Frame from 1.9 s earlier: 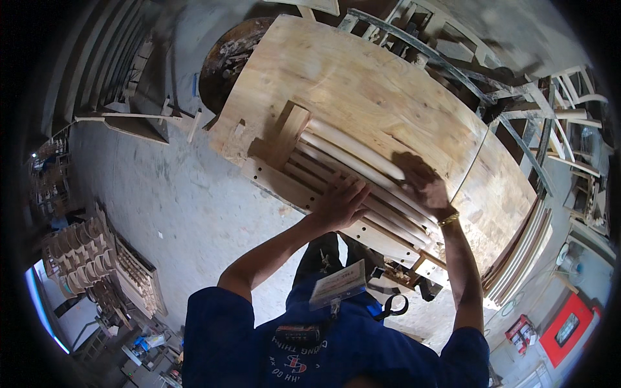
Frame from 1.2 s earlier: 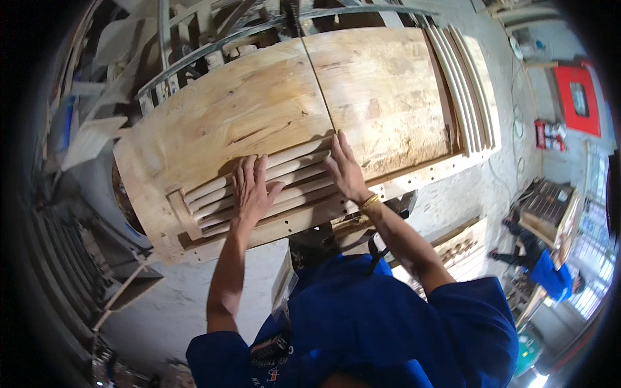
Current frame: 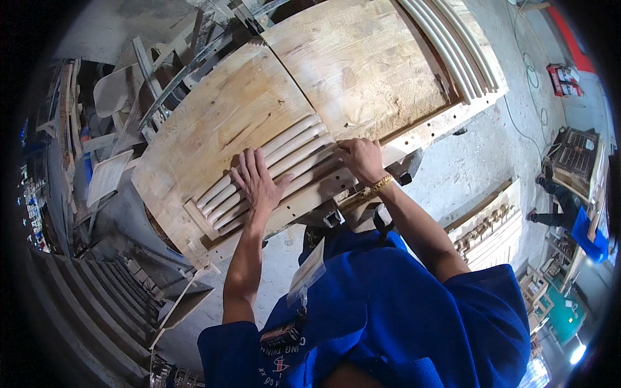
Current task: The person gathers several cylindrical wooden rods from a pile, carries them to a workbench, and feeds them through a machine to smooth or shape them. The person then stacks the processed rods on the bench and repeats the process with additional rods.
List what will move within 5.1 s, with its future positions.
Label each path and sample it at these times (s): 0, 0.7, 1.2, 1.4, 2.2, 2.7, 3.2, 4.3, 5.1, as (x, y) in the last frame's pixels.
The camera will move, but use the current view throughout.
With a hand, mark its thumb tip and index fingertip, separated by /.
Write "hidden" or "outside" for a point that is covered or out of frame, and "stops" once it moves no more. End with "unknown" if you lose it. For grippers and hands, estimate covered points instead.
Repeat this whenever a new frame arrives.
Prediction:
wooden sliding saw table: (310, 112) (310, 112) (310, 112) (310, 112) (310, 112) (297, 79) (294, 77) (297, 86) (306, 102)
left hand: (290, 176)/(257, 149) (289, 170)/(256, 144) (283, 180)/(251, 154) (292, 180)/(253, 152) (294, 172)/(257, 145) (291, 169)/(255, 145) (290, 167)/(254, 143) (290, 159)/(254, 136) (289, 171)/(259, 139)
right hand: (339, 152)/(342, 145) (422, 159)/(424, 155) (393, 119)/(386, 115) (393, 119)/(384, 115) (387, 205)/(388, 211) (386, 203)/(387, 209) (385, 201)/(385, 206) (383, 196)/(381, 196) (387, 206)/(389, 209)

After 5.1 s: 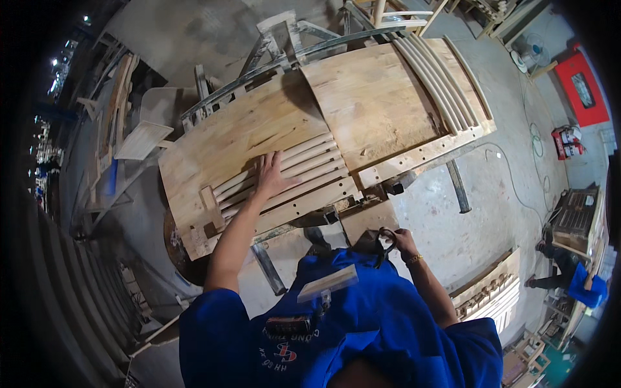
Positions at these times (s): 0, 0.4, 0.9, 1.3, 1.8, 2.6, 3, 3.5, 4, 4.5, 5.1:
bundle of curved wooden rods: (279, 177) (276, 188) (293, 187) (302, 184) (456, 302) (438, 312) (434, 311) (436, 316) hidden hidden hidden
bundle of curved wooden rods: (439, 82) (439, 82) (439, 82) (439, 82) (439, 82) (439, 82) (439, 82) (439, 82) (437, 91) (432, 91) (419, 81)
wooden sliding saw table: (322, 131) (394, 112) stops
left hand: (299, 182)/(279, 152) (287, 198)/(281, 183) (281, 187)/(279, 184) (286, 186)/(284, 187) (455, 297)/(458, 288) (433, 308)/(444, 303) (434, 308)/(439, 306) (464, 264)/(467, 257) (462, 117)/(453, 107) (446, 104)/(430, 100) (453, 124)/(435, 115)
right hand: (382, 228)/(385, 237) (387, 227)/(400, 235) (277, 226)/(273, 210) (266, 185)/(278, 190) (451, 297)/(453, 289) (434, 315)/(429, 316) (429, 318)/(421, 318) (436, 314)/(435, 322) (488, 113)/(489, 106) (451, 101)/(448, 100) (458, 122)/(447, 108)

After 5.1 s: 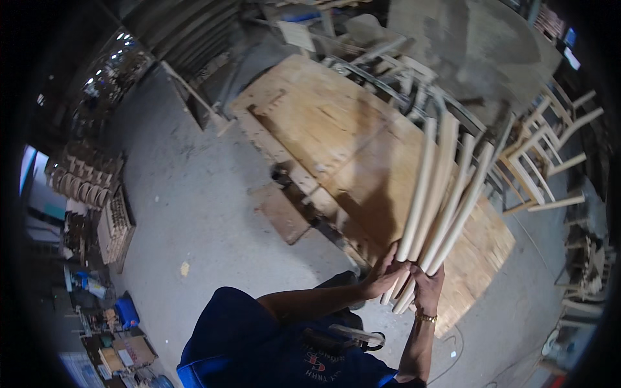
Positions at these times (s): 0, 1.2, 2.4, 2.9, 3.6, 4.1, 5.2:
bundle of curved wooden rods: (435, 209) (302, 143) (298, 142) (305, 151) (299, 150) (301, 153) (305, 154)
left hand: (408, 262)/(409, 240) (291, 141)/(297, 130) (283, 138)/(289, 132) (300, 154)/(319, 140) (303, 168)/(318, 148) (311, 162)/(324, 140) (306, 165)/(324, 142)
right hand: (411, 264)/(424, 249) (330, 152)/(335, 137) (311, 148)/(313, 141) (333, 183)/(343, 188) (333, 187)/(342, 196) (336, 205)/(342, 214) (347, 195)/(355, 195)

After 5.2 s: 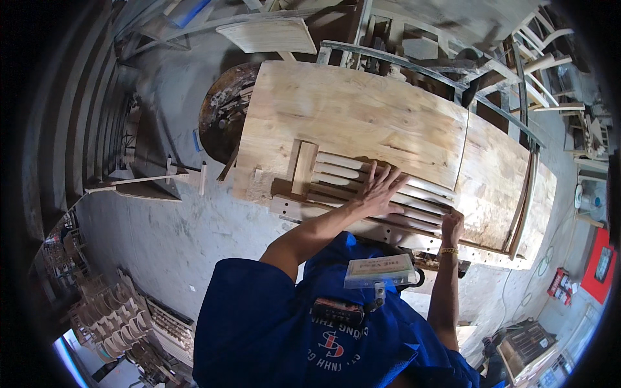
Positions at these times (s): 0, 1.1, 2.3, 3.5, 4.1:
wooden sliding saw table: (403, 155) (415, 164) (421, 147) (431, 144) (426, 164)
left hand: (403, 212)/(408, 175) (387, 216)/(396, 174) (385, 204)/(395, 166) (389, 199)/(401, 162) (377, 210)/(384, 181)
right hand: (446, 213)/(448, 206) (397, 246)/(402, 241) (395, 238)/(400, 233) (401, 235)/(405, 233) (397, 243)/(403, 240)

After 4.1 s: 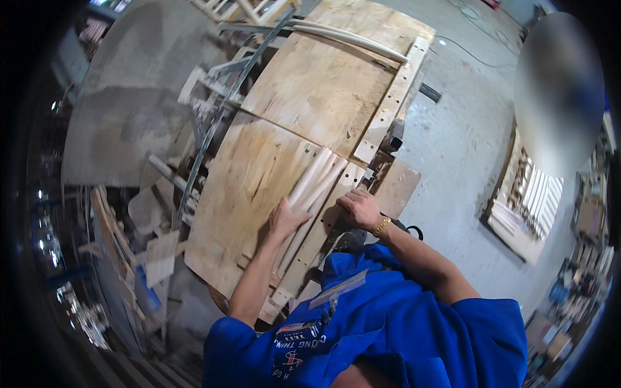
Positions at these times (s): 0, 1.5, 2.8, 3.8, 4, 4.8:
bundle of curved wooden rods: (305, 204) (484, 219) (469, 223) hidden hidden hidden
pair of curved wooden rods: (349, 40) hidden hidden (359, 47) (330, 60) (425, 51)
single curved wooden rod: hidden hidden hidden (340, 45) (340, 45) (371, 20)
wooden sliding saw table: (301, 141) (285, 166) stops
left hand: (309, 216)/(289, 199) (520, 228)/(516, 227) (494, 215)/(499, 210) (364, 44)/(342, 47) (355, 69)/(334, 72) (445, 52)/(437, 61)
right hand: (342, 209)/(340, 202) (519, 230)/(517, 227) (491, 229)/(486, 231) (488, 108)/(486, 108) (440, 51)/(437, 51) (405, 44)/(402, 46)

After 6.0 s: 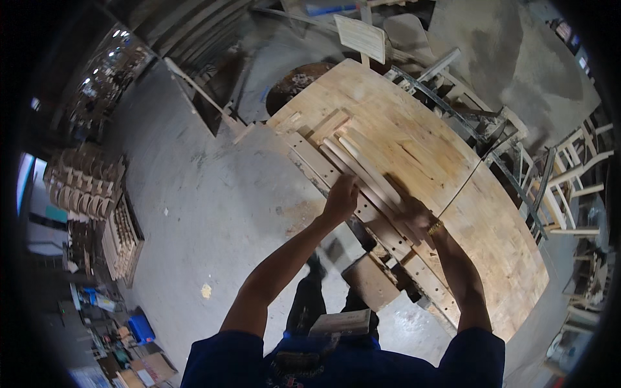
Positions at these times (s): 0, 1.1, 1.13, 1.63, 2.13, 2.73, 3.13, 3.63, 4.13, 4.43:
single curved wooden rod: (380, 182) (374, 149) (374, 149) (394, 168) (404, 179) (390, 182) (362, 176) (368, 172) (375, 186) (375, 187)
wooden sliding saw table: (412, 184) (412, 184) (412, 184) (412, 184) (412, 184) (427, 191) (405, 177) (417, 183) (428, 199) (430, 198)
left hand: (358, 185)/(357, 176) (378, 188)/(382, 180) (378, 189)/(382, 181) (368, 181)/(374, 174) (368, 204)/(389, 189) (373, 194)/(395, 179) (376, 209)/(395, 193) (377, 207)/(399, 194) (379, 202)/(398, 186) (380, 202)/(400, 185)
right hand: (393, 220)/(391, 177) (396, 203)/(403, 186) (404, 208)/(410, 193) (415, 239)/(425, 237) (402, 243)/(421, 250) (368, 211)/(372, 216) (375, 228)/(377, 228) (374, 233)/(386, 229) (371, 221)/(381, 223) (373, 219)/(383, 222)

